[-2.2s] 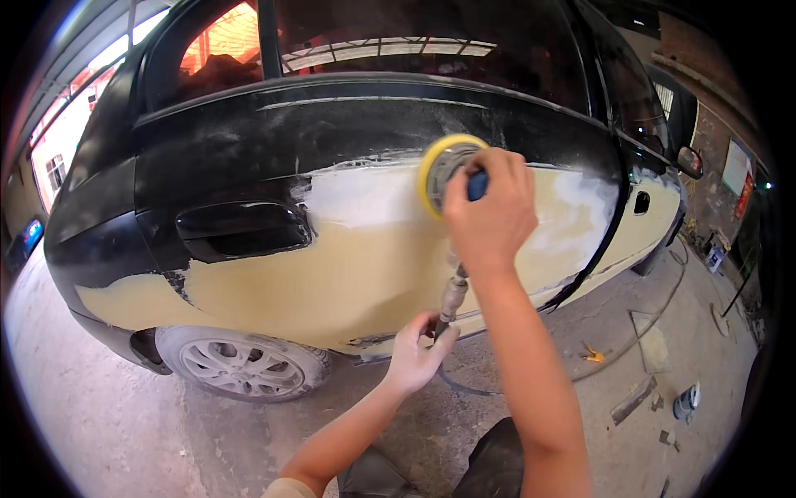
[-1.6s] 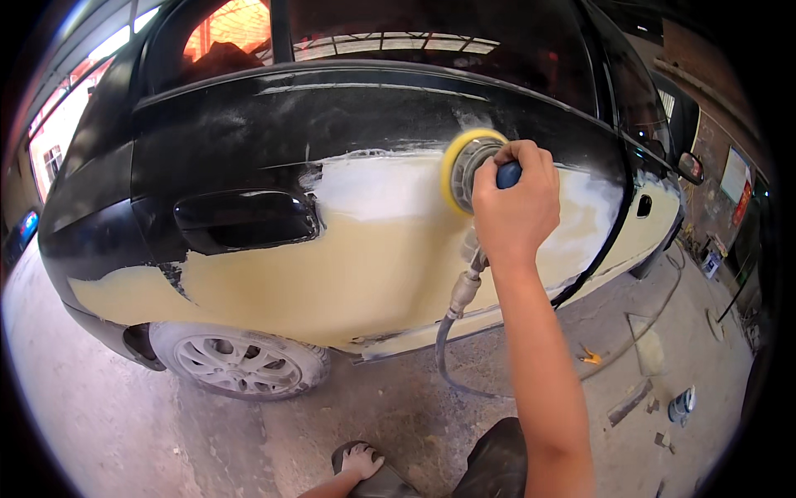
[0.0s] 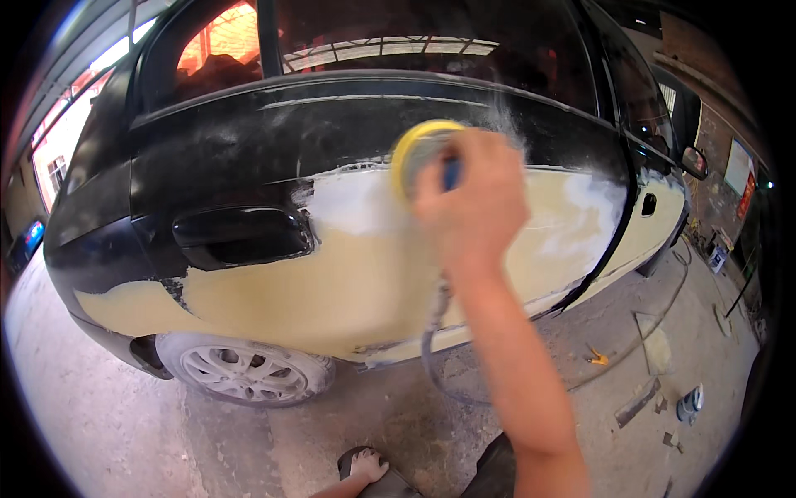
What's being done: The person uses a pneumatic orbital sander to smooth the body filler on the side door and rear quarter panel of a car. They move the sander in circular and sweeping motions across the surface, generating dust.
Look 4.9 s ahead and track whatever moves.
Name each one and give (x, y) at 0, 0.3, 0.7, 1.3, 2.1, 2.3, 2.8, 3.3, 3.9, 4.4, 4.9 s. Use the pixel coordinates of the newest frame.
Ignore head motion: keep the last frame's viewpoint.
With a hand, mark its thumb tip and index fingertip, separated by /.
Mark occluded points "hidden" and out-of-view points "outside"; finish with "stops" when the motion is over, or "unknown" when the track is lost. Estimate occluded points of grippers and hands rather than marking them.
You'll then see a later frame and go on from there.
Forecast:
pneumatic orbital sander with yellow pad and air hose: (433, 166) (429, 148) (375, 163) (373, 149) (396, 164) (346, 158) (348, 160) (356, 158) (354, 153) (340, 166) (339, 165)
left hand: (388, 465)/(378, 456) (387, 465)/(377, 457) (387, 466)/(377, 458) (388, 468)/(378, 459) (389, 464)/(378, 456) (391, 466)/(380, 457) (392, 464)/(381, 457) (393, 353)/(385, 336) (430, 347)/(425, 335) (433, 357)/(430, 346) (397, 339)/(411, 337)
right hand: (448, 166)/(454, 158) (437, 151)/(445, 136) (342, 187)/(343, 168) (345, 173)/(350, 155) (389, 170)/(394, 149) (340, 170)/(344, 146) (350, 165)/(351, 147) (349, 166)/(355, 147) (345, 173)/(350, 144) (322, 194)/(323, 171) (321, 189)/(322, 170)

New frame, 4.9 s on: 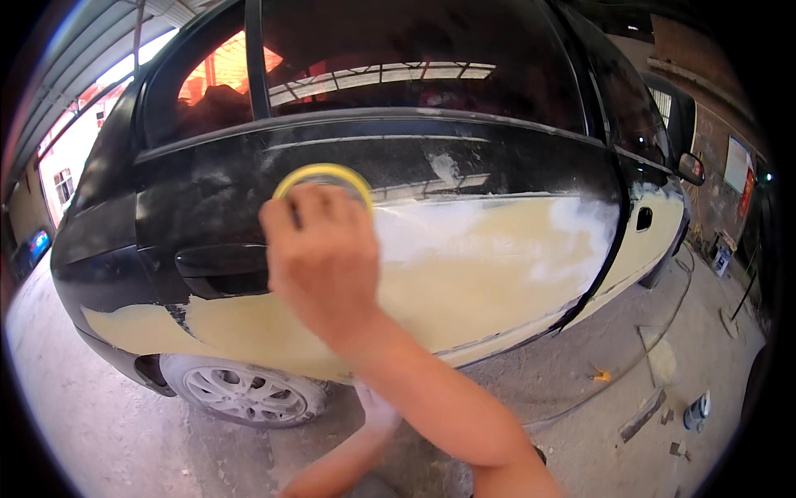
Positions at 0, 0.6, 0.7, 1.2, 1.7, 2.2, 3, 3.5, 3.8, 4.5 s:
pneumatic orbital sander with yellow pad and air hose: (321, 203) (330, 198) (384, 197) (395, 196) (415, 201) (427, 199) (314, 194) (336, 190) (449, 205) (442, 226)
left hand: (384, 363)/(398, 361) (386, 353)/(400, 366) (398, 348)/(409, 364) (397, 343)/(409, 363) (406, 344)/(414, 366) (408, 341)/(418, 364) (368, 346)/(383, 369) (382, 342)/(392, 369) (460, 355)/(448, 362) (482, 369)/(470, 363)
right hand: (300, 230)/(299, 213) (319, 218)/(313, 197) (377, 199)/(378, 183) (378, 190)/(382, 181) (391, 195)/(400, 183) (414, 190)/(420, 184) (299, 198)/(299, 185) (325, 197)/(325, 179) (453, 198)/(464, 188) (462, 230)/(469, 223)

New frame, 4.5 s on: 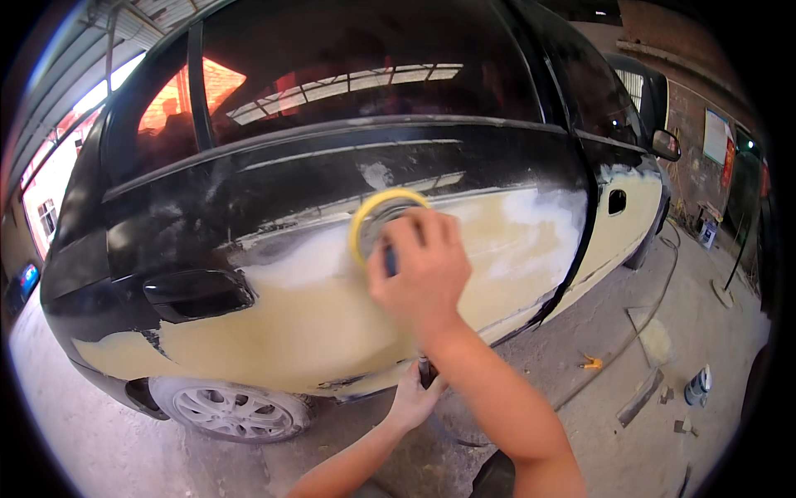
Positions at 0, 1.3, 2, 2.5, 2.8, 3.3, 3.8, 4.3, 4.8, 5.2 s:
pneumatic orbital sander with yellow pad and air hose: (391, 234) (467, 221) (491, 210) (509, 204) (406, 238) (387, 223) (401, 211) (431, 210) (479, 200) (460, 191)
left hand: (451, 373)/(440, 367) (175, 317)/(139, 285) (168, 311)/(134, 280) (165, 311)/(132, 281) stops
right hand: (403, 238)/(409, 230) (473, 215)/(479, 210) (488, 203)/(495, 198) (504, 197)/(509, 192) (403, 249)/(408, 240) (387, 235)/(392, 223) (393, 224)/(399, 205) (429, 212)/(434, 200) (473, 195)/(481, 187) (467, 187)/(473, 176)

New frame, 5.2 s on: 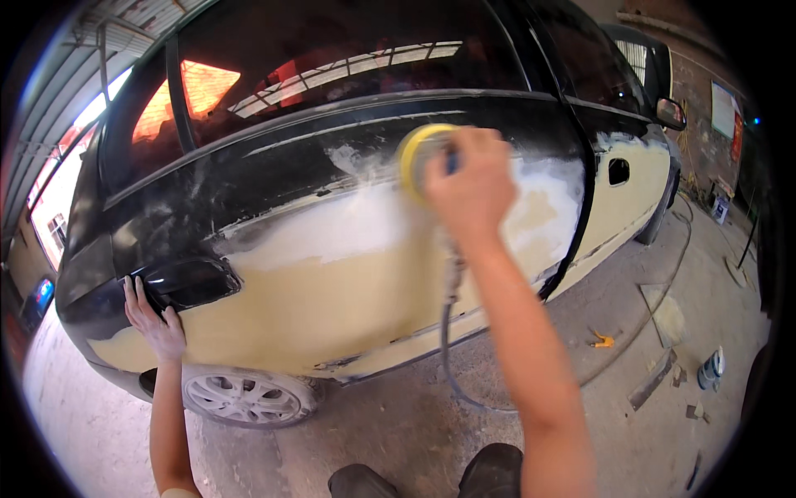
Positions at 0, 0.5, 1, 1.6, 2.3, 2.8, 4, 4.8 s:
pneumatic orbital sander with yellow pad and air hose: (437, 164) (407, 169) (375, 187) (405, 174) (518, 168) (466, 164) (440, 169) (350, 194)
right hand: (444, 159)/(450, 147) (408, 172)/(412, 157) (373, 199)/(376, 185) (403, 177)/(408, 163) (515, 156)/(519, 152) (467, 161)/(475, 156) (434, 163)/(443, 156) (345, 202)/(351, 188)

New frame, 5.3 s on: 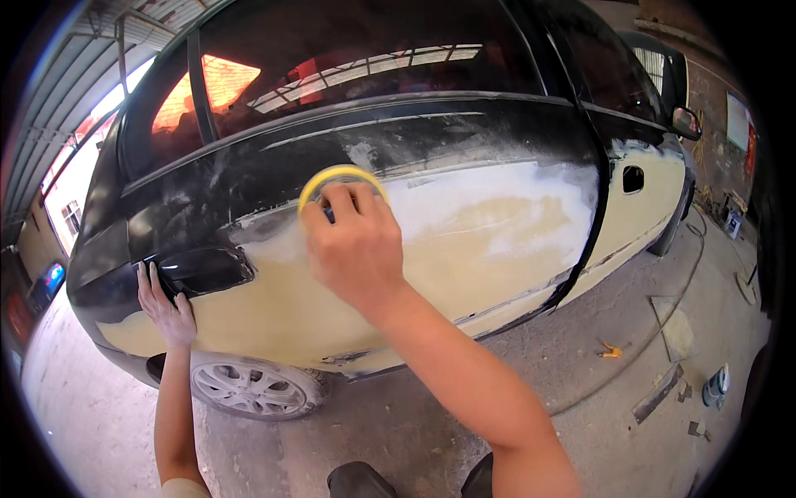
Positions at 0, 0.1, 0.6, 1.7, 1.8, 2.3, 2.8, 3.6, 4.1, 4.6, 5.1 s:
pneumatic orbital sander with yellow pad and air hose: (341, 204) (407, 179) (354, 232) (370, 260) (401, 220) (352, 241) (348, 263) (310, 248) (332, 247) (326, 236) (321, 226)
right hand: (338, 220)/(337, 204) (401, 184)/(406, 166) (342, 258)/(340, 254) (361, 274)/(360, 274) (392, 234)/(396, 229) (337, 260)/(336, 254) (339, 282)/(336, 279) (294, 251)/(299, 245) (302, 258)/(309, 249) (304, 253)/(305, 240) (300, 241)/(297, 229)

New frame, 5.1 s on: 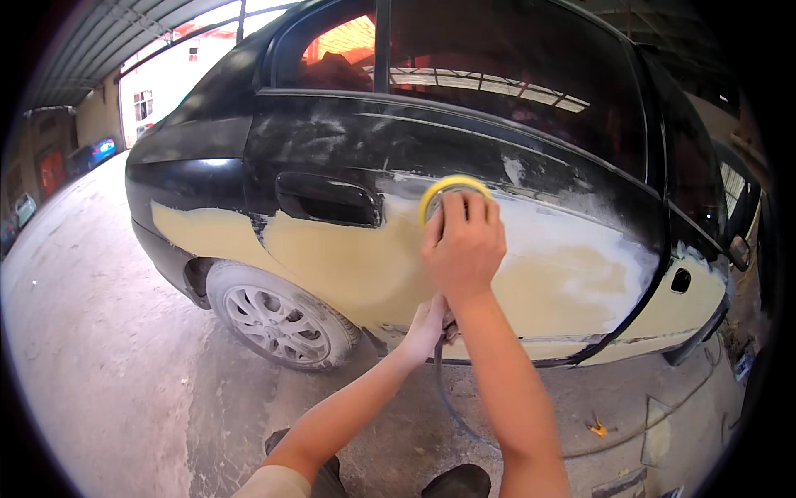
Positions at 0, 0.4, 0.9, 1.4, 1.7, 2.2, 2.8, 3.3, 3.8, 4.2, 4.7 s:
pneumatic orbital sander with yellow pad and air hose: (455, 210) (446, 245) (450, 237) (447, 229) (448, 234) (445, 225) (444, 224) (447, 225) (445, 230) (442, 228) (436, 218)
left hand: (438, 282)/(448, 318) (443, 305)/(446, 337) (445, 305)/(447, 338) (443, 298)/(446, 334) (443, 299)/(444, 336) (440, 290)/(442, 329) (439, 296)/(442, 331) (441, 296)/(443, 330) (438, 301)/(439, 331) (437, 302)/(437, 330) (452, 317)/(443, 329)
right hand: (441, 214)/(445, 204) (436, 249)/(436, 241) (440, 242)/(440, 233) (438, 234)/(437, 226) (440, 238)/(439, 229) (440, 228)/(439, 220) (439, 228)/(438, 220) (441, 229)/(442, 220) (439, 234)/(439, 223) (436, 231)/(435, 222) (425, 226)/(422, 214)

